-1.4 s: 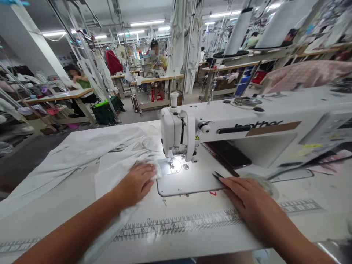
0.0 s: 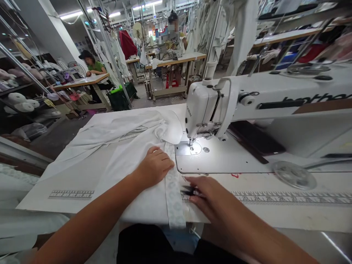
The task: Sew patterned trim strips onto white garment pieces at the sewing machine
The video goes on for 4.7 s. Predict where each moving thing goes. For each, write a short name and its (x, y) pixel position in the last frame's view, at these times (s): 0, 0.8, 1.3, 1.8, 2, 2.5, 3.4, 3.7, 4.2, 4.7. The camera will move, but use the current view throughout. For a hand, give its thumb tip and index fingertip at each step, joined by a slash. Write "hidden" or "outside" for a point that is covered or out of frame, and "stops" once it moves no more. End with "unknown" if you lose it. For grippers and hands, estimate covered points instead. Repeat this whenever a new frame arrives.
white garment with patterned trim: (135, 154) (133, 151) (133, 155) (129, 152) (127, 151) (130, 149) (129, 150) (129, 151) (127, 150) (126, 149)
red and black thread snips: (194, 191) (179, 169) (186, 165) (167, 166) (163, 168) (165, 166) (162, 174) (165, 175) (166, 173) (167, 168)
left hand: (171, 164)/(172, 168) (168, 162)/(171, 166) (166, 193)/(169, 194) (142, 180)/(143, 170) (149, 179)/(147, 171) (150, 177)/(149, 178) (148, 178)/(150, 178) (145, 182)/(145, 183) (146, 180)/(148, 183) (137, 183)/(139, 186)
right hand: (194, 194)/(184, 181) (183, 171)/(180, 176) (178, 168)/(174, 155) (157, 170)/(155, 156) (154, 171)/(150, 160) (157, 169)/(153, 158) (152, 175)/(147, 163) (155, 173)/(157, 172) (154, 172)/(159, 174) (157, 168)/(161, 169)

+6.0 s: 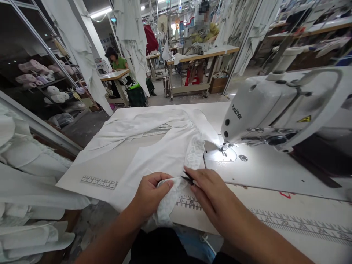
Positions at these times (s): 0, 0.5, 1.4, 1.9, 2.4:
red and black thread snips: (191, 180) (184, 184) (207, 175) (189, 186) (188, 185)
right hand: (194, 186)/(183, 167) (189, 189)/(177, 172) (204, 179)/(201, 162) (186, 186)/(178, 180) (186, 185)/(178, 181)

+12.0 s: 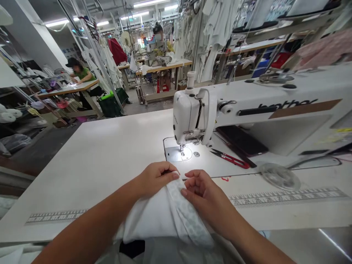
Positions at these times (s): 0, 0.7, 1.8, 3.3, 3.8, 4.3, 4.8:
white garment with patterned trim: (165, 216) (166, 211) (167, 205) (170, 201) (168, 199) (167, 201) (155, 199)
left hand: (178, 175)/(178, 178) (180, 164)/(179, 165) (178, 161)/(182, 160) (179, 159)/(184, 160) (178, 156)/(182, 155) (179, 156)/(180, 151) (178, 221)/(175, 190)
right hand: (182, 188)/(185, 178) (186, 179)/(184, 174) (189, 179)/(185, 165) (188, 178)/(185, 166) (189, 177)/(184, 166) (197, 182)/(189, 173) (199, 252)/(192, 249)

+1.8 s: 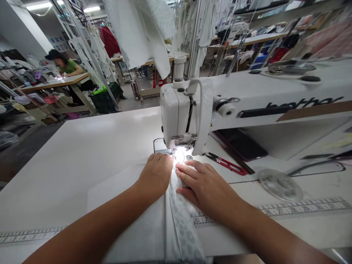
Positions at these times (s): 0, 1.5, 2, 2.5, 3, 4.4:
white garment with patterned trim: (151, 220) (155, 216) (153, 214) (152, 216) (140, 212) outside
left hand: (167, 166)/(172, 164) (168, 165)/(174, 165) (167, 161)/(173, 159) (168, 160)/(170, 154) (164, 240)/(162, 201) outside
right hand: (178, 188)/(174, 171) (177, 188)/(174, 172) (178, 185)/(174, 172) (186, 194)/(178, 182) outside outside

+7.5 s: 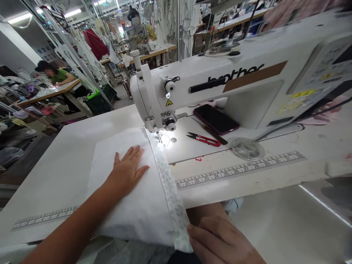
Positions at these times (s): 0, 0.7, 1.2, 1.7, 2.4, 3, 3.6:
white garment with patterned trim: (137, 191) (129, 189) (128, 174) (134, 172) (133, 174) (122, 179) (118, 177)
left hand: (146, 166)/(143, 151) (169, 193)/(171, 178) (163, 170)/(164, 163) (155, 146)/(156, 144) (146, 153)/(151, 150) (159, 191)/(160, 199) (146, 229)/(150, 239)
right hand: (202, 248)/(187, 237) (197, 250)/(186, 242) (185, 208)/(176, 207) (174, 174)/(166, 175) (174, 193)/(169, 178) (166, 222)/(160, 212) (148, 200)/(144, 216)

